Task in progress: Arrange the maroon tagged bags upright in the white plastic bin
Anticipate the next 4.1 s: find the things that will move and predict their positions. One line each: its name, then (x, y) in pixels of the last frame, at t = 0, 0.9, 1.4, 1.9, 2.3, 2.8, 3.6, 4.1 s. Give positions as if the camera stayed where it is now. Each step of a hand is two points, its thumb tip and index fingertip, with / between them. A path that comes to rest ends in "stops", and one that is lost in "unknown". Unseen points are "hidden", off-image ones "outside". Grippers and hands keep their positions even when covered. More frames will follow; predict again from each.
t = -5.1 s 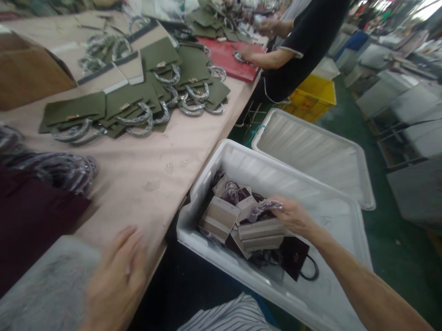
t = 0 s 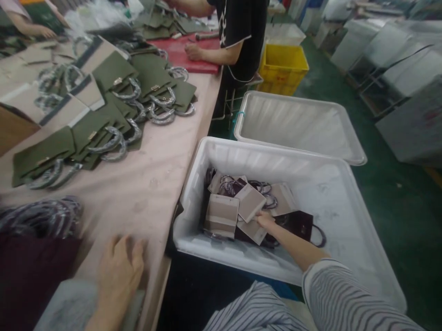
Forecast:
maroon bag panel with handles: (222, 213) (224, 209) (222, 209) (220, 209) (219, 208) (241, 207) (240, 281) (246, 288)
left hand: (141, 242)/(132, 234) (143, 237)/(134, 235) (141, 237)/(133, 235) (141, 236)/(133, 234) (139, 237)/(133, 234) (204, 236)/(208, 229) (191, 244)/(198, 247) (152, 260)/(164, 260)
right hand: (250, 210)/(253, 210) (229, 183)/(232, 180) (227, 184)/(229, 180) unknown

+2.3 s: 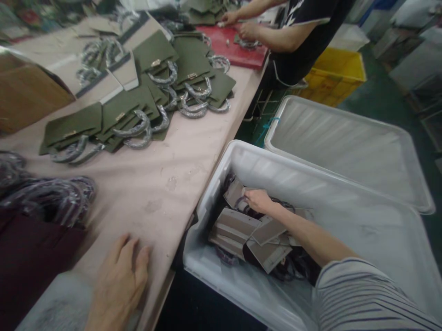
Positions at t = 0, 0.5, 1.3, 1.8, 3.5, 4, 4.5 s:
maroon bag panel with handles: (235, 225) (308, 283) hidden hidden hidden hidden hidden
left hand: (146, 248)/(139, 239) (235, 297)/(238, 281) outside outside unknown
right hand: (246, 200)/(247, 199) (333, 222)/(335, 219) unknown

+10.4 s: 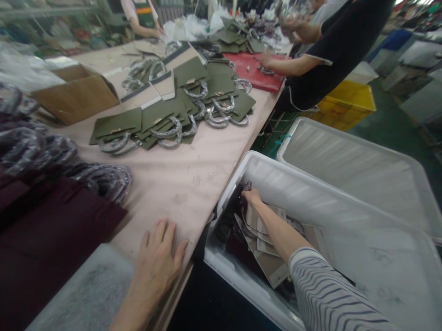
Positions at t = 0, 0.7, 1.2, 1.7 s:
maroon bag panel with handles: (242, 200) (239, 202) (257, 213) (352, 239)
left hand: (182, 240)/(174, 224) (178, 238)/(173, 223) (178, 238)/(172, 224) (177, 247)/(173, 235)
right hand: (241, 189)/(243, 191) (239, 186)/(241, 188) (254, 184)/(254, 188) outside/(431, 180)

